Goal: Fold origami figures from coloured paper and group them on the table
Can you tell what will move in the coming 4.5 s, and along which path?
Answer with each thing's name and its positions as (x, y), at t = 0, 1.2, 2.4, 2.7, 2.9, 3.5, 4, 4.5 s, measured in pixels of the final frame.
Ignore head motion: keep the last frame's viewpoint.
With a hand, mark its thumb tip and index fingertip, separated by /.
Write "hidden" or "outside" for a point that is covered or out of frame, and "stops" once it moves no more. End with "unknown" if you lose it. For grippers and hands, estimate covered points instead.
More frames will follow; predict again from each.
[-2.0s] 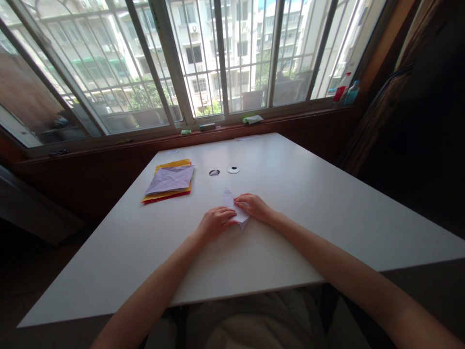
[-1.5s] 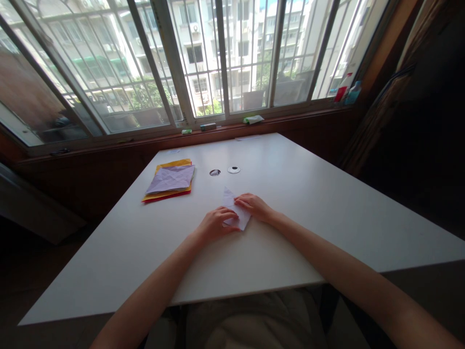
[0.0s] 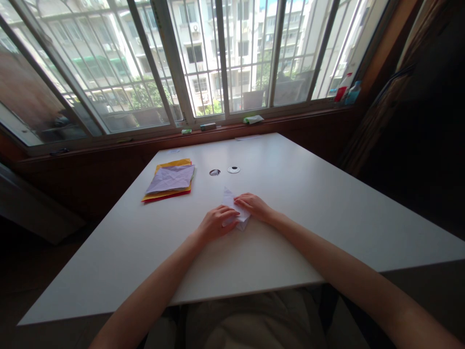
lavender paper origami figure: (236, 208) (233, 205) (234, 208) (235, 207) (235, 207) (230, 202) (227, 201) (226, 203)
left hand: (237, 222)/(241, 217) (229, 213)/(234, 211) (231, 217)/(237, 209) (234, 219)/(236, 210) (234, 218)/(235, 209) (227, 213)/(231, 204) (231, 218)/(236, 209) (234, 220)/(236, 213)
right hand: (236, 201)/(233, 207) (237, 202)/(240, 209) (239, 201)/(236, 201) (239, 199)/(236, 200) (240, 200)/(235, 199) (248, 202)/(235, 207) (239, 204)/(232, 207) (238, 204)/(233, 207)

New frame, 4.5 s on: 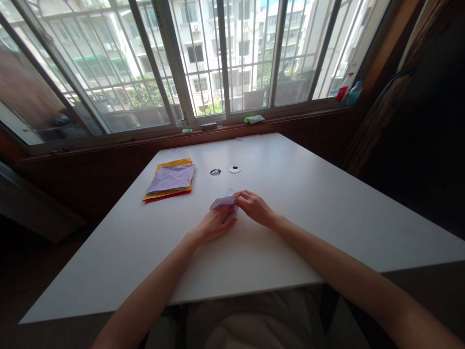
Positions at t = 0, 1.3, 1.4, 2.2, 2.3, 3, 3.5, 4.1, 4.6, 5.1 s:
left hand: (235, 220)/(237, 213) (231, 220)/(236, 207) (231, 221)/(235, 205) (234, 227)/(238, 204) (233, 227)/(238, 204) (235, 224)/(237, 203) (234, 226)/(237, 202) (236, 228)/(239, 207) (234, 218)/(237, 205) (231, 213)/(233, 211)
right hand: (239, 203)/(234, 207) (235, 209)/(230, 206) (235, 210)/(230, 206) (234, 211)/(229, 208) (233, 212)/(229, 208) (236, 210)/(233, 185) (236, 210)/(232, 191) (233, 211)/(233, 190) (233, 215)/(229, 198) (230, 220)/(227, 201)

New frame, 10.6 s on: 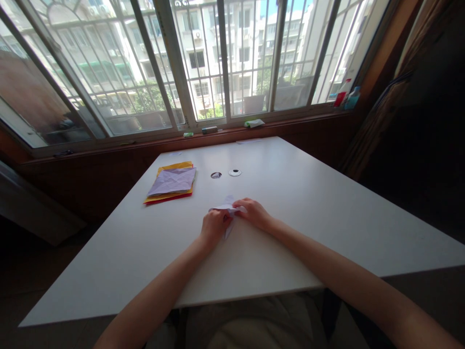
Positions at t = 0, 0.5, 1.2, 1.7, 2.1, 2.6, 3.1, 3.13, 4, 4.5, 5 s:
lavender paper origami figure: (228, 209) (230, 210) (229, 208) (229, 230) (227, 231) stops
left hand: (229, 218)/(228, 218) (232, 221)/(233, 220) (234, 222)/(236, 222) (233, 217)/(230, 212) (232, 210)/(231, 215) (228, 204)/(228, 204) (227, 203)/(228, 205) (227, 203)/(228, 205) (232, 211)/(228, 219) (229, 205)/(232, 206) (227, 203)/(231, 207)
right hand: (237, 211)/(233, 208) (238, 210)/(231, 209) (238, 213)/(239, 216) (233, 218)/(237, 222) (234, 221)/(234, 224) (234, 223)/(237, 225) (234, 223)/(237, 225) (234, 223)/(237, 225) (232, 215)/(233, 224) (232, 218)/(240, 225) (235, 224)/(237, 226)

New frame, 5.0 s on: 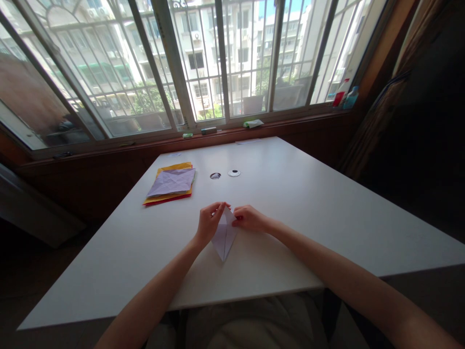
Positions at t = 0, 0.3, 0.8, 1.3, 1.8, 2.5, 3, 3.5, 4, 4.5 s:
lavender paper origami figure: (225, 234) (224, 233) (227, 226) (231, 209) (235, 207) (236, 206) (237, 202) (238, 201) (238, 203) (237, 206)
left hand: (225, 204)/(230, 208) (227, 205)/(227, 205) (226, 207)/(225, 199) (227, 216)/(219, 206) (227, 216)/(228, 213) (230, 219)/(235, 220) (232, 221)/(238, 222) (226, 226)/(242, 227) (227, 233)/(241, 232) (232, 230)/(240, 230)
right hand: (234, 225)/(237, 226) (234, 224)/(237, 226) (239, 219)/(239, 222) (243, 211)/(241, 213) (243, 210)/(244, 213) (247, 205)/(244, 205) (235, 213)/(238, 214) stops

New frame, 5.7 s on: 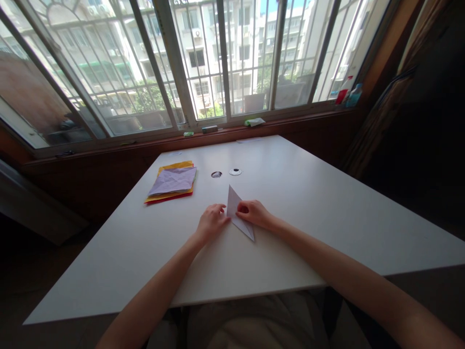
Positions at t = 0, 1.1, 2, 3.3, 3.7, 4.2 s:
lavender paper origami figure: (236, 211) (236, 219) (236, 223) (236, 230) stops
left hand: (229, 217)/(227, 209) (229, 216)/(227, 219) (230, 219)/(225, 222) (233, 210)/(236, 210) (235, 212)/(237, 212) (231, 209)/(233, 206)

